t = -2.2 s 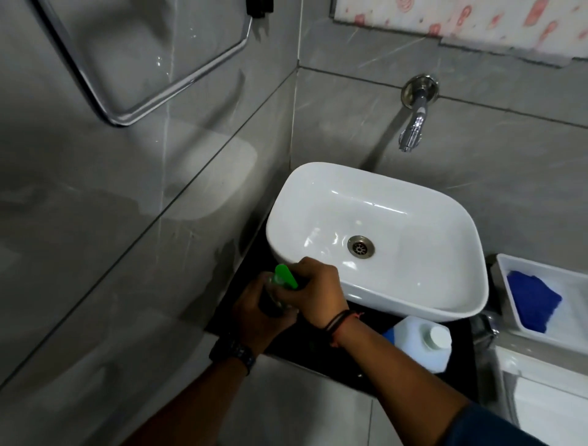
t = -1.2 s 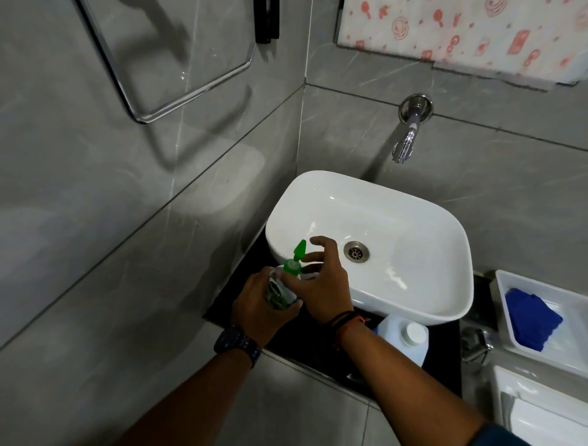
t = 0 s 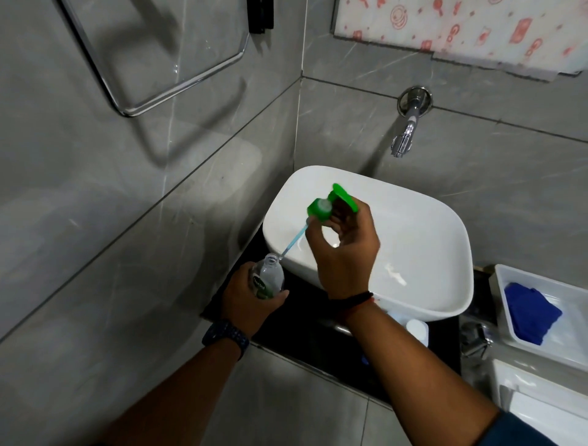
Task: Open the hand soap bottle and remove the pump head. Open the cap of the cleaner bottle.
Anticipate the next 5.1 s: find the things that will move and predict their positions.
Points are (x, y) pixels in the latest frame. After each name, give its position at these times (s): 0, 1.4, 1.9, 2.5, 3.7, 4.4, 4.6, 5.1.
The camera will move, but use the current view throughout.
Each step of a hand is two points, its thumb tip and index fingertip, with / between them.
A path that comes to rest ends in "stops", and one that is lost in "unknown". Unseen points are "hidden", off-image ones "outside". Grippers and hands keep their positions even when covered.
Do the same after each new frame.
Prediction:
clear Dettol hand soap bottle: (266, 279) hidden (262, 298) (262, 298) (262, 298) (255, 292) (259, 288) (335, 244)
green pump head with tube: (322, 207) (308, 326) stops
large translucent bottle of blue cleaner: (404, 331) (404, 331) (416, 355) (419, 353) (405, 348) (400, 344) (391, 340) (487, 250)
small white screw cap: (417, 330) (417, 330) (452, 347) (459, 350) (350, 349) stops
left hand: (290, 294)/(261, 267) (311, 290)/(277, 247) (422, 346)/(418, 316) (443, 375)/(410, 323) (354, 364)/(340, 338) (281, 307)/(251, 280) (281, 300)/(258, 276) (366, 261)/(323, 207)
right hand: (311, 218)/(335, 192) (370, 276)/(368, 268) (405, 376)/(416, 321) (409, 363)/(417, 328) (397, 369)/(407, 316) (393, 367)/(400, 320) (385, 359)/(398, 323) (458, 256)/(485, 212)

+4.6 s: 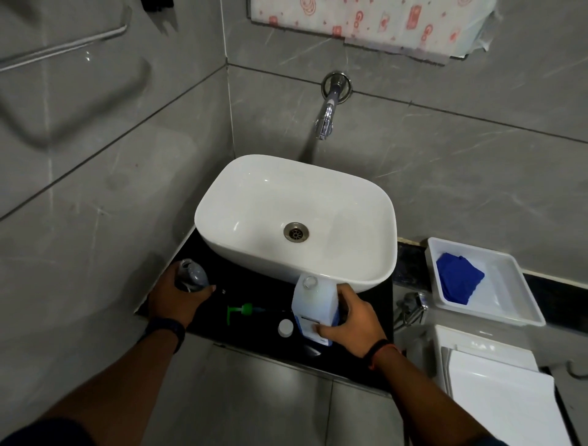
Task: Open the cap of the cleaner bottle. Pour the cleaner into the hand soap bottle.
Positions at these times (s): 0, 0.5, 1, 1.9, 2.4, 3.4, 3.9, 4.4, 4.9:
clear Dettol hand soap bottle: (191, 278) (244, 219) (354, 56) outside outside outside outside outside outside
large translucent bottle of blue cleaner: (314, 309) (354, 201) outside hidden hidden hidden hidden hidden hidden
left hand: (216, 287)/(192, 266) (277, 234)/(233, 185) (412, 78)/outside outside outside outside outside outside outside
right hand: (314, 330)/(326, 294) (337, 213)/(363, 173) (528, 41)/outside unknown

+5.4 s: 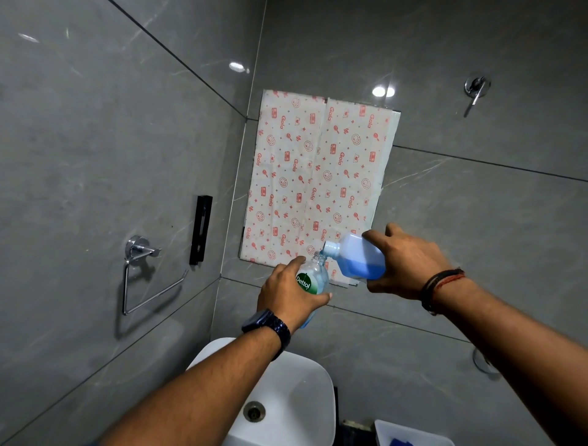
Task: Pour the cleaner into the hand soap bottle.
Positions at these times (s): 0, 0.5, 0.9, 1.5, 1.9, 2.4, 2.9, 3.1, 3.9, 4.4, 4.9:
clear Dettol hand soap bottle: (311, 282) (317, 284) (317, 284) (318, 285) (320, 287) stops
left hand: (332, 291)/(302, 254) (338, 293)/(308, 255) (337, 293)/(306, 256) (339, 293)/(308, 258) (341, 294)/(311, 260) stops
right hand: (366, 282)/(362, 233) (372, 284)/(369, 236) (371, 284)/(367, 236) (372, 286)/(368, 238) (374, 286)/(370, 238) (376, 288)/(371, 239) stops

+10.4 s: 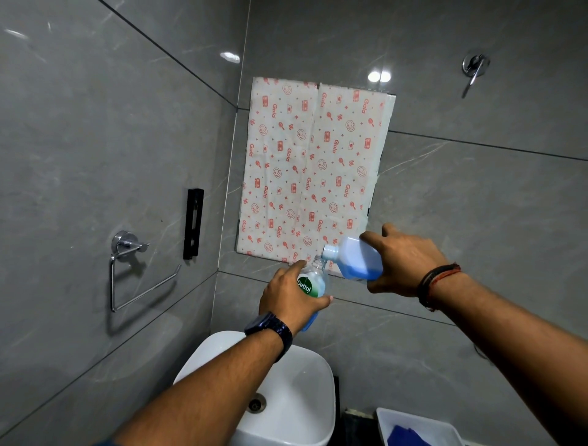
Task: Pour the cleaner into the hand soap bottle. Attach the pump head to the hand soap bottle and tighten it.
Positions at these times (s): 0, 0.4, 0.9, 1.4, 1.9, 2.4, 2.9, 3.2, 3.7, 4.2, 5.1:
clear Dettol hand soap bottle: (311, 286) (307, 289) (229, 352) outside outside outside outside outside (189, 413) (198, 392) (204, 385)
green pump head with tube: hidden hidden outside outside outside outside outside (212, 382) (208, 343) (206, 349) (211, 351)
large translucent bottle of blue cleaner: (363, 260) (358, 267) (310, 350) outside outside outside stops
left hand: (333, 294)/(302, 258) (331, 295)/(299, 260) (247, 361)/(219, 333) outside/(152, 432) outside/(152, 443) outside/(154, 443) outside/(150, 442) outside/(157, 431) (205, 422)/(191, 390) (214, 403)/(195, 368) (223, 396)/(204, 357)
right hand: (366, 283)/(360, 236) (358, 290)/(360, 243) (302, 360)/(324, 338) outside outside outside outside (207, 389)/(217, 377) (202, 351)/(209, 337) (199, 359)/(206, 348) (203, 362)/(220, 340)

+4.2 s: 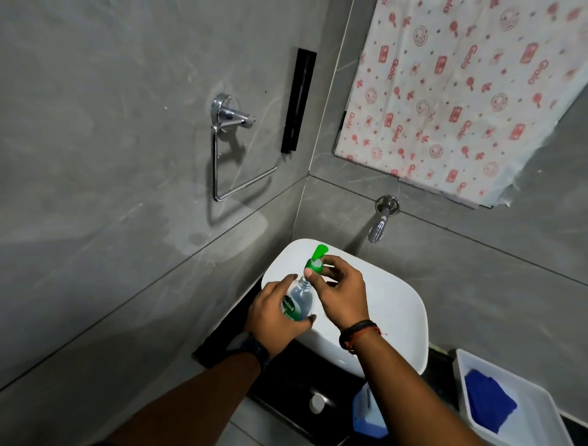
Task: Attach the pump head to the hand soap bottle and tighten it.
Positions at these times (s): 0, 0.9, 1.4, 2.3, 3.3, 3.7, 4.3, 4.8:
clear Dettol hand soap bottle: (298, 302) (306, 298) (304, 307) (307, 306) (308, 308) (306, 309) (289, 308) (251, 326)
green pump head with tube: (315, 263) (321, 267) (319, 277) (321, 277) (322, 280) (318, 278) (300, 281) (253, 308)
left hand: (316, 318)/(294, 276) (327, 316)/(306, 269) (322, 323)/(306, 277) (325, 325)/(308, 274) (326, 327)/(311, 276) (324, 327)/(308, 275) (295, 312)/(292, 283) (269, 338)/(251, 309)
right hand: (304, 272)/(314, 262) (310, 276)/(330, 256) (299, 285)/(330, 254) (308, 287)/(341, 254) (309, 288)/(341, 258) (308, 293)/(335, 256) (286, 292)/(310, 275) (267, 363)/(278, 347)

